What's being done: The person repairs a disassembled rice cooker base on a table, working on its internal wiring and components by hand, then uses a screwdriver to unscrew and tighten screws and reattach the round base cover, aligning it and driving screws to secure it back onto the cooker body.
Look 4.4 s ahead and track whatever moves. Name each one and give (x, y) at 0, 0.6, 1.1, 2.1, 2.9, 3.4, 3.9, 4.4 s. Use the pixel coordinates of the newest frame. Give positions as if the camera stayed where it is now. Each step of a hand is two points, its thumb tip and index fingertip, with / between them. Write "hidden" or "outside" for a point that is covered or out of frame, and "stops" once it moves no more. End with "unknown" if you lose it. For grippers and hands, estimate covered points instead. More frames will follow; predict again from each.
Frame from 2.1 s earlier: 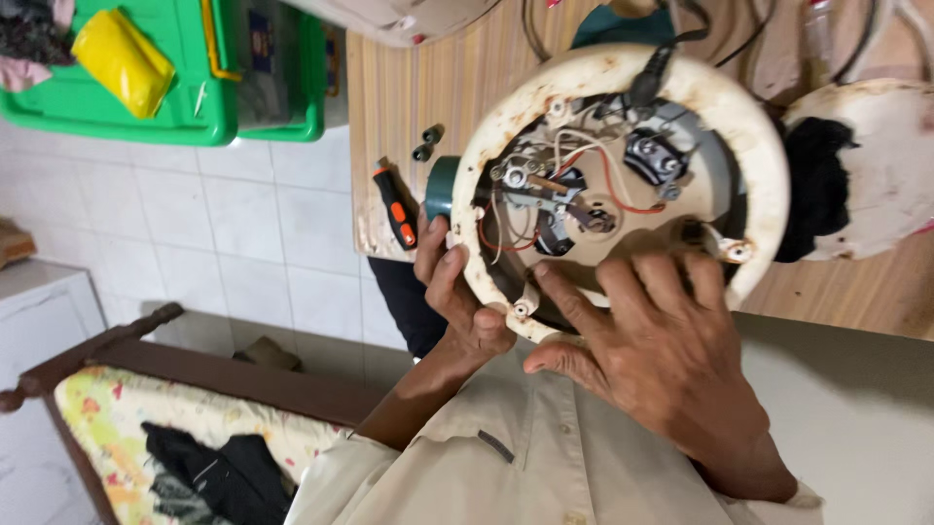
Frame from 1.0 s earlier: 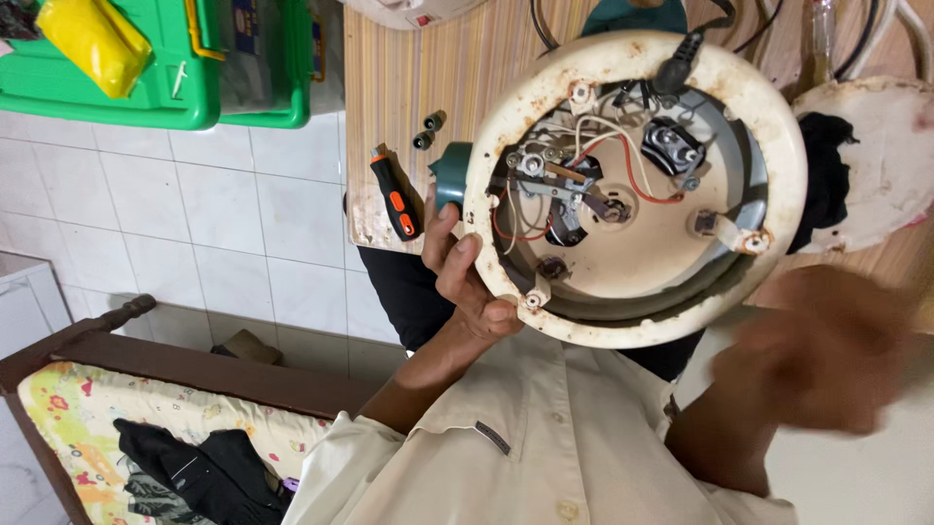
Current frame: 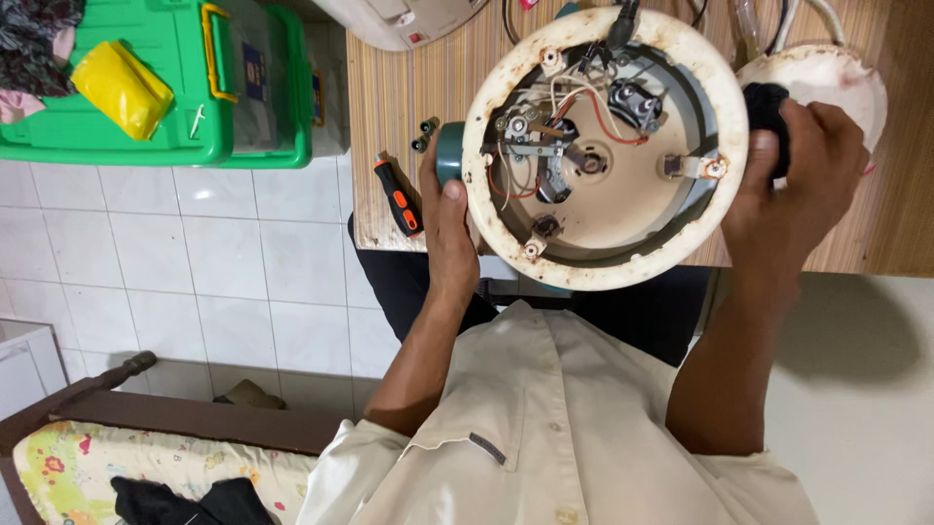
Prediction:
cream rice cooker body: (603, 149) (606, 145) (591, 143) (612, 210) (731, 277) (702, 235) (683, 186) (603, 198)
left hand: (450, 179)/(441, 133) (439, 161)/(445, 118) (425, 162)/(435, 117) outside/(440, 449) (565, 404)/(580, 486) (597, 520)/outside outside/(379, 315) (407, 265)/(428, 210)
right hand: (767, 141)/(786, 114) (519, 306)/(534, 210) (507, 298)/(533, 224) (786, 191)/(711, 154) (763, 189)/(690, 151) (793, 176)/(717, 135) outside/(892, 144) (834, 203)/(755, 145)

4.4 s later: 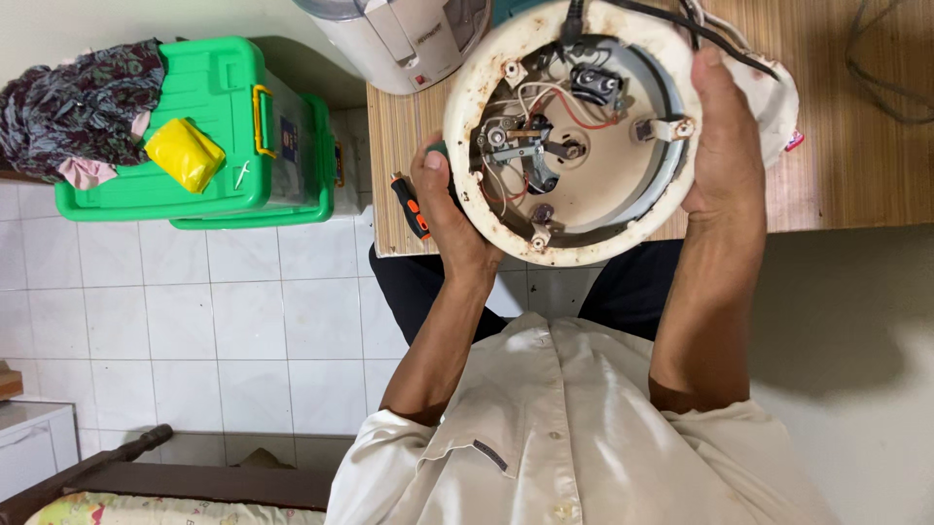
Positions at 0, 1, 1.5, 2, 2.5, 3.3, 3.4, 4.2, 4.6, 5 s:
cream rice cooker body: (574, 131) (540, 128) (546, 130) (555, 120) (550, 100) (554, 104) stops
left hand: (430, 157)/(443, 135) (439, 154)/(410, 128) (417, 147)/(418, 121) (427, 118)/(446, 105) (516, 112)/(498, 86) (559, 119)/(530, 105) (555, 122)/(526, 107) (515, 132)/(490, 94) (510, 104)/(507, 65) (488, 110)/(497, 70)
right hand: (709, 57)/(661, 49) (642, 26)/(611, 23) outside/(592, 2) outside/(603, 5) outside outside (621, 8)/(613, 8) (533, 93)/(537, 96) (535, 93)/(535, 82) (532, 87)/(537, 79)

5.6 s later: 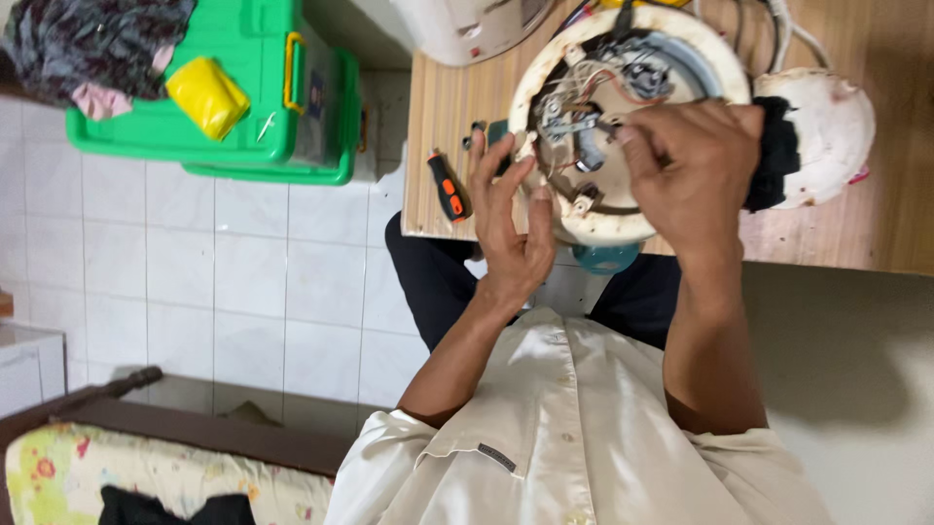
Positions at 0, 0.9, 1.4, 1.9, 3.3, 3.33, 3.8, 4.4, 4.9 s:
black and orange screwdriver handle: (447, 187) (429, 188) (565, 248) (627, 208) (643, 183) (643, 182) (651, 176) (658, 156) (643, 152)
metal screwdriver shaft: hidden hidden hidden hidden hidden hidden (792, 226) (819, 124) (906, 104)
left hand: (538, 187)/(531, 162) (434, 208)/(406, 190) (591, 293)/(548, 238) (732, 232)/(710, 176) (673, 242)/(671, 182) (673, 241)/(671, 182) (687, 240)/(692, 163) (669, 212)/(719, 139) (648, 197)/(700, 128)
right hand: (629, 132)/(635, 130) (498, 261)/(501, 256) (651, 255)/(661, 247) (768, 211)/(772, 202) (707, 249)/(732, 220) (708, 248)/(734, 220) (788, 238)/(779, 219) (776, 157)/(788, 129) (859, 108)/(906, 65)

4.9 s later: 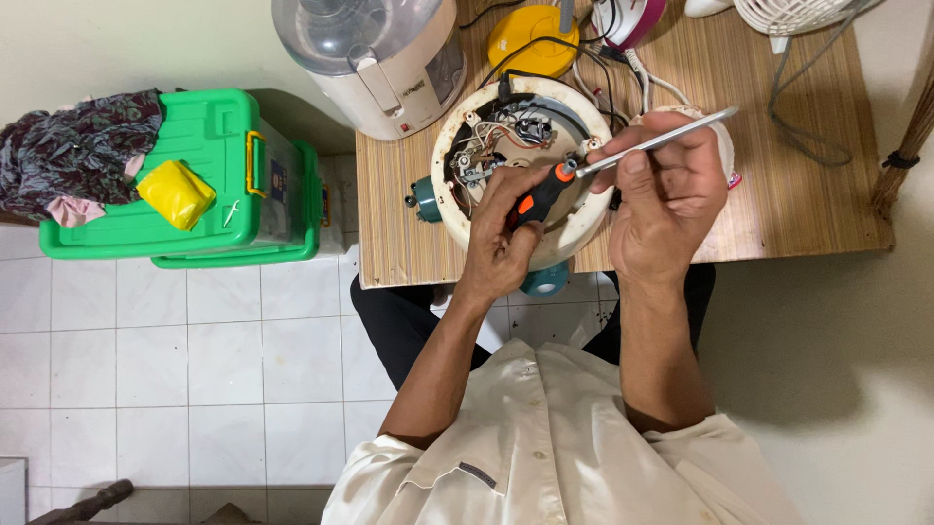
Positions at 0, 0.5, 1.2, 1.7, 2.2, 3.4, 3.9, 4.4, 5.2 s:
black and orange screwdriver handle: (540, 197) (543, 199) (543, 197) (548, 193) (546, 201) (544, 221) (555, 233) (563, 224) (474, 240)
metal screwdriver shaft: (657, 141) (635, 146) (653, 123) (656, 135) (647, 155) (601, 164) (607, 159) (591, 129) (454, 177)
left hand: (527, 230)/(545, 173) (528, 232)/(549, 175) (528, 229)/(549, 172) (524, 223)/(551, 170) (548, 216)/(552, 180) (547, 224)/(555, 205) (553, 214)/(569, 211) (558, 208)/(565, 218) (425, 238)/(447, 176)
right hand: (629, 148)/(650, 117) (632, 147)/(673, 110) (645, 127)/(726, 81) (637, 141)/(685, 97) (633, 152)/(649, 144) (660, 108)/(624, 136) (661, 106)/(626, 130) (592, 154)/(568, 164) (451, 225)/(463, 182)

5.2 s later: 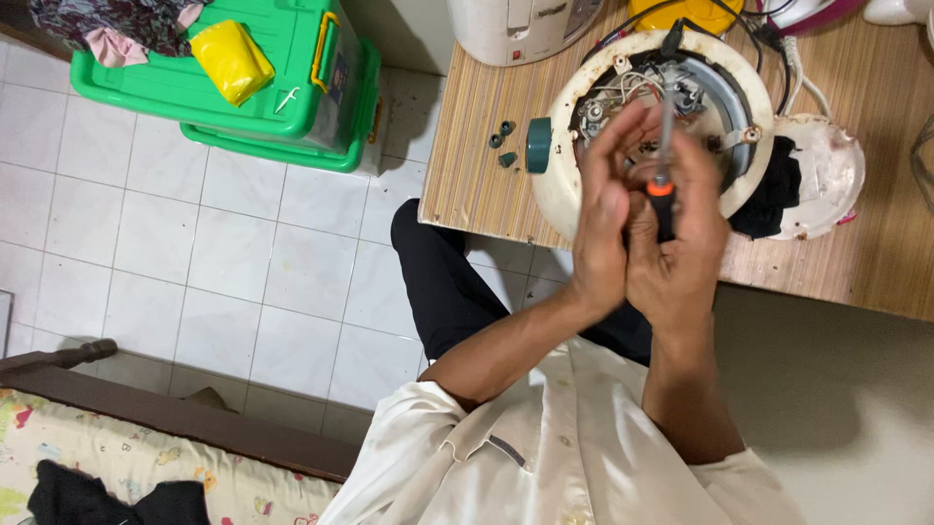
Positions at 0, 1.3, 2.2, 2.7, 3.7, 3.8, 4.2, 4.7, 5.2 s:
black and orange screwdriver handle: (661, 213) (759, 177) (775, 191) (764, 179) (746, 214) (722, 218) (572, 186) (561, 169) (563, 170)
metal screwdriver shaft: (667, 131) (852, 80) (866, 96) (854, 74) (696, 152) (662, 153) (532, 146) (550, 142) (555, 147)
black cloth: (768, 190) (768, 190) (768, 190) (768, 190) (768, 190) (768, 190) (781, 174) (850, 164) (915, 72)
left hand: (623, 197)/(645, 128) (525, 162)/(510, 137) (511, 149)/(512, 164) (602, 171)/(593, 129) (708, 175)/(695, 144) (737, 184)/(734, 169) (583, 149)/(583, 150) (590, 157)/(582, 124) (585, 152)/(579, 127)
right hand: (637, 187)/(675, 141) (764, 149)/(794, 130) (783, 162)/(805, 142) (762, 159)/(794, 134) (714, 210)/(731, 182) (693, 233)/(702, 200) (784, 195)/(818, 151) (890, 169)/outside outside

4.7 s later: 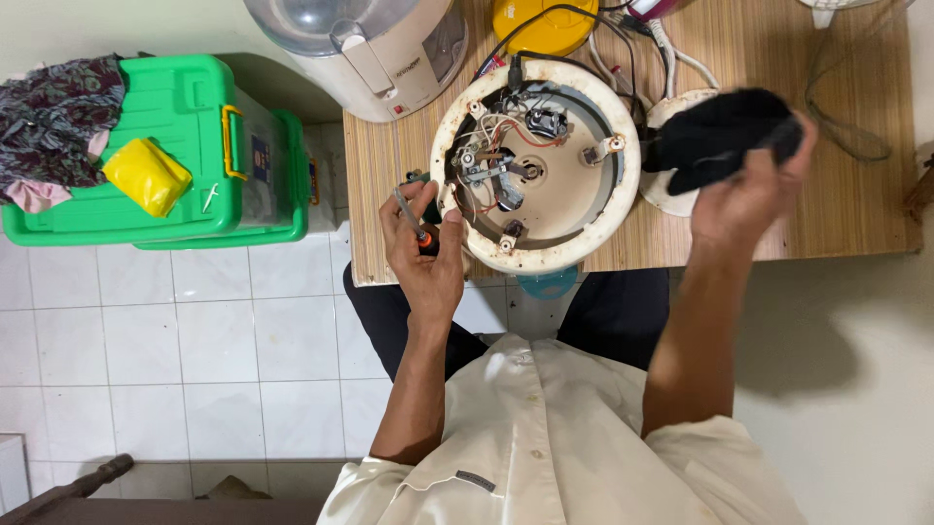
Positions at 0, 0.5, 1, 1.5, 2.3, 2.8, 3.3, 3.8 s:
black and orange screwdriver handle: (428, 233) (434, 230) (435, 226) (433, 225) (418, 211) (487, 32) (477, 43) (466, 52)
metal screwdriver shaft: (409, 211) (420, 211) (420, 216) (420, 217) (404, 214) outside outside outside
black cloth: (722, 139) (736, 49) (584, 84) (555, 60) (612, 96) (620, 89) (622, 87) (613, 93)
left hand: (452, 214)/(434, 186) (449, 208)/(437, 186) (448, 202)/(431, 176) (445, 197)/(429, 174) (428, 189)/(417, 169) (532, 41)/(527, 24) (525, 34)/(523, 7) (529, 61)/(521, 27)
right hand: (747, 144)/(788, 114) (758, 27)/outside (567, 83)/(578, 49) (533, 61)/(546, 32) (596, 94)/(612, 81) (602, 90)/(616, 76) (602, 84)/(616, 72) (602, 81)/(618, 81)

